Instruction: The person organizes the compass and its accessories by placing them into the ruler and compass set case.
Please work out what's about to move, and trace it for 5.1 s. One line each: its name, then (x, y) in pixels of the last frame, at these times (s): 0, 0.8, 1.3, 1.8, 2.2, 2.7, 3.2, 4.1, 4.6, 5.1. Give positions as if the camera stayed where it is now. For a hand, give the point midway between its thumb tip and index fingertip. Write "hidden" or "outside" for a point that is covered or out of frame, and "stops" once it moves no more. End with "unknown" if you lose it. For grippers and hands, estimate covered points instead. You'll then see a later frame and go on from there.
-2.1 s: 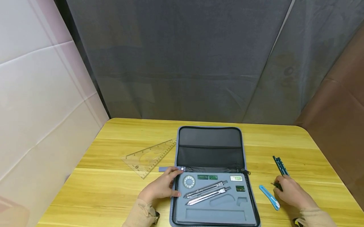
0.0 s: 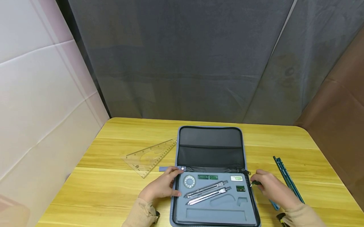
small green compass attachment: (255, 183) (247, 186) (244, 190) (244, 192) (244, 195) (243, 197) (243, 199) (242, 198) (240, 200) (239, 199)
right hand: (245, 183) (237, 186) (235, 190) (234, 192) (235, 194) (233, 196) (233, 198) stops

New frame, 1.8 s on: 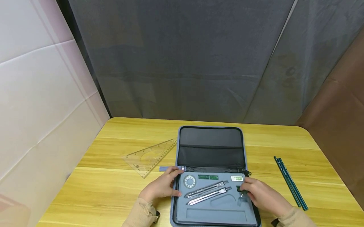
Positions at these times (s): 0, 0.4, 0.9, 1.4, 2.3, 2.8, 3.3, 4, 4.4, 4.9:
small green compass attachment: (244, 192) (244, 195) (244, 197) (243, 199) stops
right hand: (235, 192) (235, 195) (233, 196) (233, 198) (234, 198) (233, 199) (235, 200) (237, 203) (235, 198) (246, 194)

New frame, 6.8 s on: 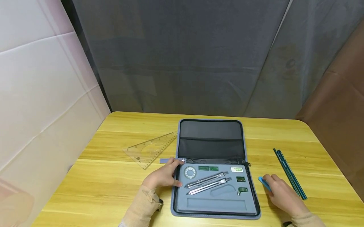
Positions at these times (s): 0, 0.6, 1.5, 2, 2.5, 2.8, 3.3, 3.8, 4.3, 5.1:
blue utility knife: (266, 184) (255, 181) (234, 185) (226, 189) (222, 191) stops
right hand: (256, 185) (248, 183) (230, 183) (221, 185) (217, 187) stops

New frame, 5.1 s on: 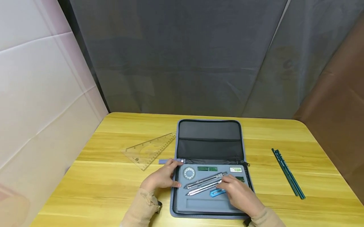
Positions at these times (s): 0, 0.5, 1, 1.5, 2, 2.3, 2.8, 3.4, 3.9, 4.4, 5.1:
green pencil: (288, 175) (288, 175) (288, 175) (288, 175) (288, 175) (288, 175) (289, 175) (289, 175) (289, 175) (284, 171) (271, 170)
right hand: (214, 188) (226, 183) (254, 175) (271, 171) (279, 171) (280, 173) (281, 174) (280, 175) (281, 175) (277, 173) (264, 172)

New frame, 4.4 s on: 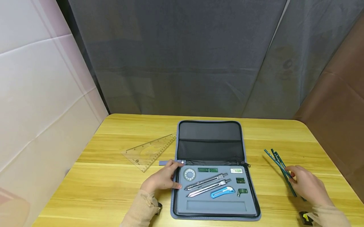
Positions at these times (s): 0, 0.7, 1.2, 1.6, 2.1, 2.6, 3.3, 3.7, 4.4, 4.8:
green pencil: (285, 172) (272, 171) (255, 172) (238, 178) (223, 190) (220, 198) (219, 203) (218, 202) stops
right hand: (277, 174) (264, 173) (253, 174) (236, 179) (220, 189) (215, 196) (214, 201) (213, 201) (215, 203) (218, 203)

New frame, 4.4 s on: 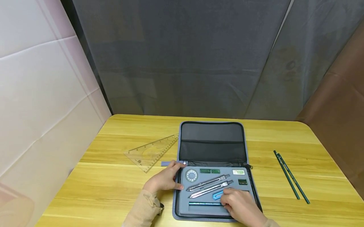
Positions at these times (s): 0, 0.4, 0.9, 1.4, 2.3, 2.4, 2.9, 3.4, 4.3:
right hand: (217, 205) (220, 204) (219, 206) (218, 206) (217, 205) (217, 205) (223, 195) (242, 183) (265, 177)

